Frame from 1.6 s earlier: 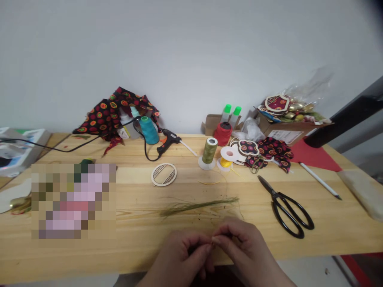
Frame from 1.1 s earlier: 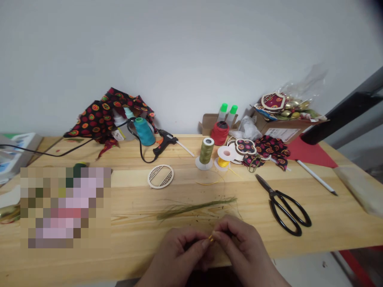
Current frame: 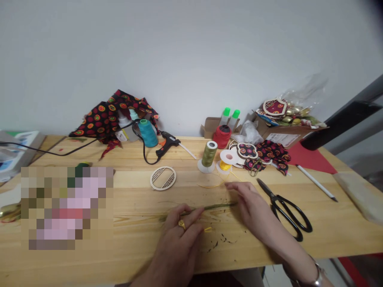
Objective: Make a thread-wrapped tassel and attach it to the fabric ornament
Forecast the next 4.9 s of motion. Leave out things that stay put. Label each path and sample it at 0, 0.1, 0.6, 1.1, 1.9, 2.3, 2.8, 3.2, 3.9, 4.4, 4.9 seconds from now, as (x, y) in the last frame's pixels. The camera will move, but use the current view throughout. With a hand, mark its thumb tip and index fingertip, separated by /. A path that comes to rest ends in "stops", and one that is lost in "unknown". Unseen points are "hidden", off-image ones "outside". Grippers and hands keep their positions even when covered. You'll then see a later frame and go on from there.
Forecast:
short yellow cord: (208, 229) (207, 230) (206, 228) (204, 227) (205, 226) (204, 225) (207, 226) (210, 228) (210, 224) (221, 231) (253, 205)
yellow cord spool: (226, 163) (226, 163) (225, 160) (220, 150) stops
olive green thread spool: (209, 155) (209, 155) (209, 155) (209, 155) (207, 148) stops
left hand: (193, 232)/(205, 230) (192, 232)/(205, 229) (193, 230)/(204, 229) (192, 231)/(203, 228) (191, 230)/(202, 227) (191, 228)/(202, 226) (209, 229)/(214, 239) (208, 222)/(218, 242) (209, 229)/(209, 250) (218, 239)/(218, 259) (210, 236)/(213, 252)
right hand: (241, 199)/(225, 188) (239, 200)/(223, 190) (233, 178)/(221, 173) (221, 167)/(213, 164) (204, 157)/(206, 154) (207, 162)/(206, 155) (210, 223)/(208, 229) (213, 218)/(215, 231) (228, 211)/(227, 224) (215, 234)/(216, 242) (252, 205)/(251, 214)

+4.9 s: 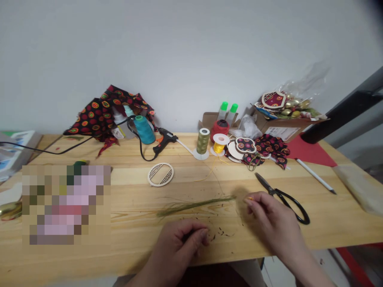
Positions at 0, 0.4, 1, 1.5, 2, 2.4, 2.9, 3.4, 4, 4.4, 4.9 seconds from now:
short yellow cord: (250, 199) (248, 189) stops
bundle of olive green threads: (197, 204) (197, 204) (197, 204) (194, 205) (194, 206) (202, 205) (205, 201) (207, 204) (210, 200) (209, 190) (201, 186)
left hand: (207, 230)/(210, 245) (201, 229)/(209, 233) (210, 247)/(216, 257) (208, 247)/(215, 255) (207, 245)/(214, 253) (196, 209)/(204, 197) (201, 205)/(213, 202) (204, 205)/(212, 208) (205, 198)/(204, 213) (206, 194)/(208, 203) (202, 188)/(204, 192)
right hand: (249, 199)/(248, 208) (252, 192)/(247, 193) (212, 201)/(207, 200) (210, 201)/(207, 202) (210, 201)/(209, 207) (213, 200)/(210, 208) (213, 202)/(208, 209) (213, 205)/(202, 200) (215, 194)/(214, 201) (212, 183)/(210, 186) (207, 182)/(205, 187)

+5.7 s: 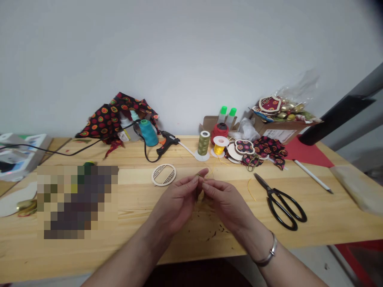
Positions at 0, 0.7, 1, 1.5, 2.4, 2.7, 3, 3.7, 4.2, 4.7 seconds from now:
bundle of olive green threads: (201, 190) (198, 188) (200, 198) (202, 213) (201, 217) (202, 217) (202, 217) (202, 218) stops
left hand: (201, 179)/(207, 173) (199, 180)/(202, 180) (204, 190)/(207, 196) (210, 207)/(207, 218) (212, 210)/(212, 223) (209, 207)/(213, 220) (209, 206)/(211, 220) (207, 203)/(206, 220) (209, 204)/(209, 220) (209, 208)/(208, 224)
right hand: (202, 185)/(198, 184) (202, 196)/(199, 197) (215, 186)/(209, 186) (213, 201)/(202, 198) (218, 206)/(213, 215) (218, 204)/(213, 212) (218, 203)/(213, 211) (214, 207)/(211, 213) stops

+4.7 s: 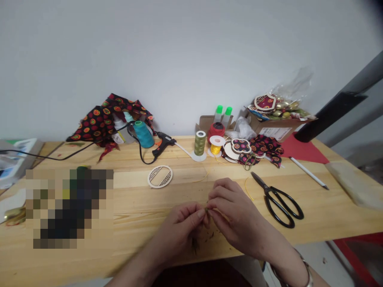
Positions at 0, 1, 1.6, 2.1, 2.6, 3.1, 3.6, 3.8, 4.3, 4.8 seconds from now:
short yellow cord: (245, 185) (237, 189) (194, 199) (195, 201) (197, 203) (202, 203) (200, 205) (203, 204) (200, 205) (199, 206)
bundle of olive green threads: (200, 222) (194, 217) (193, 218) (191, 217) (192, 218) (199, 207) (198, 205) hidden hidden hidden
left hand: (205, 209)/(205, 226) (199, 200)/(202, 213) (200, 203)/(204, 209) (196, 198)/(199, 205) (199, 199)/(202, 206) (203, 210)/(207, 218) (204, 215)/(210, 220) (203, 216)/(212, 218) (202, 217)/(211, 220) (202, 216)/(209, 223)
right hand: (212, 209)/(210, 216) (243, 190)/(241, 196) (209, 208)/(206, 215) (206, 217)/(204, 207) (211, 215)/(201, 207) (204, 206)/(207, 210) (202, 208)/(204, 208) (202, 209)/(204, 206) (202, 210)/(201, 210) (203, 209)/(201, 211)

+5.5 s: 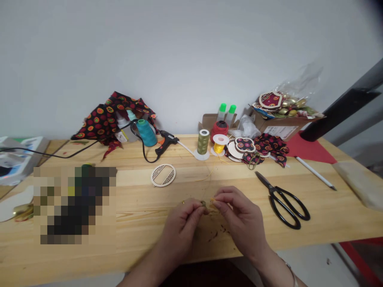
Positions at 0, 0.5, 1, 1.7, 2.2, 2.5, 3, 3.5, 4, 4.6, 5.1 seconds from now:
short yellow cord: (211, 204) (203, 208) (203, 206) (203, 210) (203, 210) (203, 211) (207, 210) (205, 209) (206, 211) (202, 209) (199, 209)
bundle of olive green threads: (203, 207) (197, 219) (198, 219) (206, 213) hidden hidden hidden (201, 217) (196, 221) (191, 227) (188, 229)
left hand: (203, 208)/(208, 215) (198, 202)/(201, 212) (201, 206)/(203, 218) (205, 215)/(208, 227) (208, 219)/(211, 230) (208, 219)/(212, 228) (207, 219)/(208, 231) (204, 212)/(206, 211) (205, 214)/(211, 217) (200, 204)/(201, 208) (198, 204)/(199, 208)
right hand: (215, 202)/(213, 206) (208, 207)/(202, 211) (209, 207)/(203, 211) (206, 216)/(202, 202) (204, 213)/(202, 212) (205, 213)/(202, 213) (209, 207)/(210, 214) (208, 205)/(210, 213) (209, 206)/(209, 215) (211, 210)/(204, 205) (207, 212)/(201, 214)

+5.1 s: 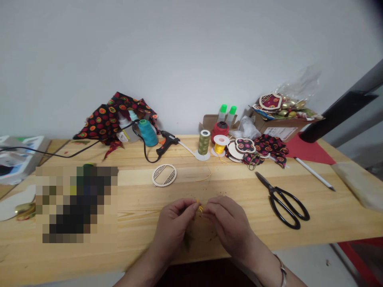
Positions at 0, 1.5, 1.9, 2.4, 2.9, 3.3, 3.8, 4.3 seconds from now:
short yellow cord: (200, 208) (204, 206) (206, 207) (209, 212) (208, 216) (208, 215) (206, 212) (205, 212)
left hand: (200, 203)/(201, 207) (201, 209)/(206, 211) (203, 212)/(210, 211) (207, 218)/(217, 218) (208, 219)/(217, 225) (207, 218)/(215, 224) (206, 215)/(215, 214) (206, 214)/(215, 211)
right hand: (208, 211)/(202, 213) (208, 204)/(205, 204) (209, 205)/(206, 205) (212, 211)/(211, 213) (216, 210)/(210, 217) (215, 209)/(208, 217) stops

